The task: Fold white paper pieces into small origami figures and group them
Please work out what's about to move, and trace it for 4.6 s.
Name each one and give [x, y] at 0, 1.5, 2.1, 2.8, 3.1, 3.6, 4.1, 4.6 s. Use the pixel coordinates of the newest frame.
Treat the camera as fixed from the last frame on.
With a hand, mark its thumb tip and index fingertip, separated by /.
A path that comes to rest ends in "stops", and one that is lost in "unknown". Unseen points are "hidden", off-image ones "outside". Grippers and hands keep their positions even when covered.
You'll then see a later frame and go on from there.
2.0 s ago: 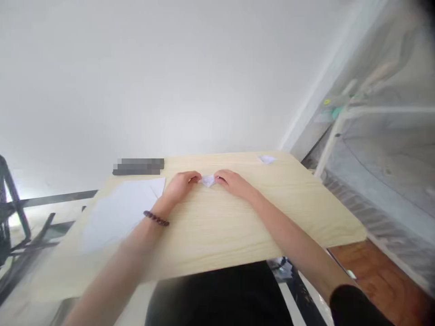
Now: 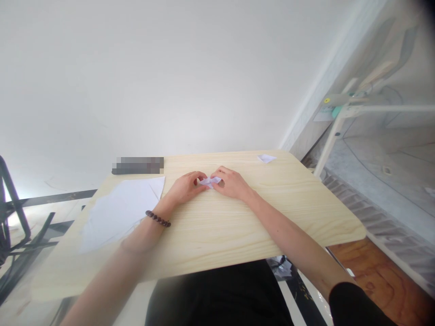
small white origami boat: [210, 182] [210, 178] [220, 172] [264, 168] [269, 166] [267, 167] stops
left hand: [208, 186]/[207, 181] [202, 178]/[205, 177] [200, 176]/[202, 175] [207, 185]/[209, 177] stops
right hand: [215, 184]/[212, 180] [220, 174]/[219, 173] [231, 168]/[228, 169] [274, 163]/[273, 166] [278, 164]/[278, 163] [255, 160]/[255, 158] [258, 160]/[260, 158] [263, 160]/[263, 159]

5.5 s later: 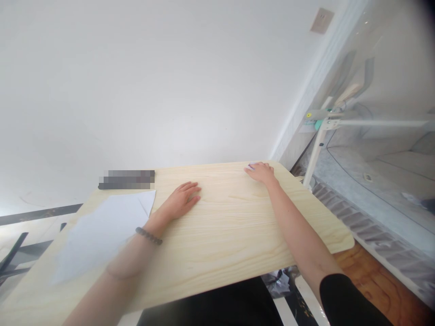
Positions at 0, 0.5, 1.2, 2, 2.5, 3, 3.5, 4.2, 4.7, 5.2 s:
small white origami boat: [257, 178] [257, 178] [261, 173] stops
left hand: [199, 198]/[202, 190] [199, 198]/[202, 190] [199, 198]/[202, 190] [200, 198]/[203, 190] [200, 198]/[202, 190] [200, 198]/[203, 190] [202, 193]/[204, 188] [202, 193]/[204, 187] [197, 194]/[201, 188] [190, 196]/[193, 190]
right hand: [246, 169]/[250, 166] [244, 167]/[250, 164] [252, 176]/[262, 167] [259, 176]/[259, 169] [258, 176]/[259, 167] [260, 176]/[259, 167] [262, 175]/[258, 166] [258, 174]/[258, 164] [223, 186]/[216, 178] [210, 185]/[208, 180]

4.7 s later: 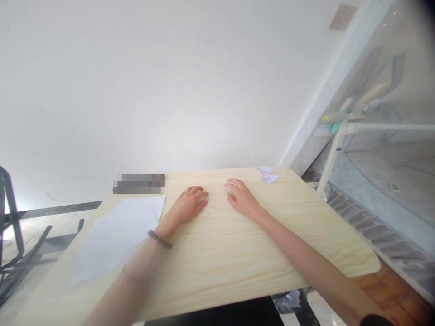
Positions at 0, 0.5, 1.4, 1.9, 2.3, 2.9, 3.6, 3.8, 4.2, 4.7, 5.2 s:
white paper sheet: hidden hidden [142, 219] [142, 219] [138, 224] [139, 217] [172, 203] [193, 201] [201, 199] [201, 198] [204, 195]
left hand: [205, 201]/[209, 195] [198, 203]/[201, 197] [146, 217]/[146, 201] [147, 214]/[149, 208] [150, 207]/[149, 204] [151, 196]/[151, 197] [161, 182]/[160, 176] [180, 183]/[176, 179] [186, 185]/[183, 180] [189, 188]/[188, 189] [195, 195]/[195, 195]
right hand: [231, 193]/[225, 185] [218, 191]/[216, 186] [216, 193]/[214, 187] [216, 193]/[214, 187] [217, 193]/[214, 187] [216, 193]/[214, 187] [212, 193]/[210, 192] [206, 198]/[206, 202] [209, 196]/[206, 196] [210, 194]/[212, 201] [213, 192]/[211, 194]

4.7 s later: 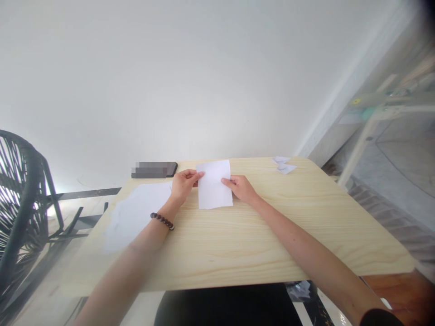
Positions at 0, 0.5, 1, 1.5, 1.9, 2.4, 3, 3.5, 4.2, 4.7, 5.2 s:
left hand: [203, 174]/[201, 176] [209, 182]/[208, 182] [206, 177]/[205, 183] [203, 175]/[209, 177] [208, 180]/[209, 181] [197, 170]/[208, 179] [208, 181]/[209, 178] stops
right hand: [224, 181]/[225, 189] [227, 179]/[224, 181] [230, 180]/[223, 176] [232, 182]/[221, 178] [229, 179]/[226, 181] [232, 181]/[223, 180] [228, 178]/[222, 176] [227, 181]/[222, 177] stops

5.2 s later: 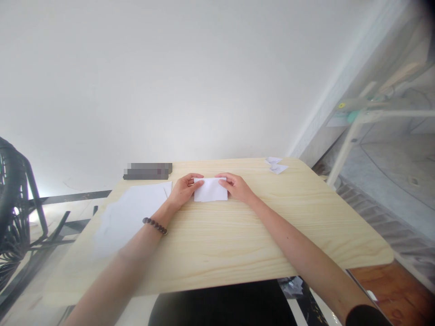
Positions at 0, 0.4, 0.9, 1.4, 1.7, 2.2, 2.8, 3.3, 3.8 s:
white paper sheet: [211, 189] [211, 190] [209, 192] [208, 194] [209, 194] [212, 198] [211, 198] [209, 195] [208, 200]
left hand: [204, 182]/[204, 178] [203, 184]/[203, 180] [204, 183]/[205, 181] [207, 184]/[206, 185] [207, 184]/[206, 185] [212, 188]/[212, 188] stops
right hand: [221, 183]/[216, 178] [221, 184]/[216, 178] [219, 185]/[214, 180] [218, 186]/[213, 182] [218, 186]/[213, 183] [216, 186]/[214, 187] [225, 186]/[224, 191] [225, 181]/[222, 187] [218, 189]/[217, 191]

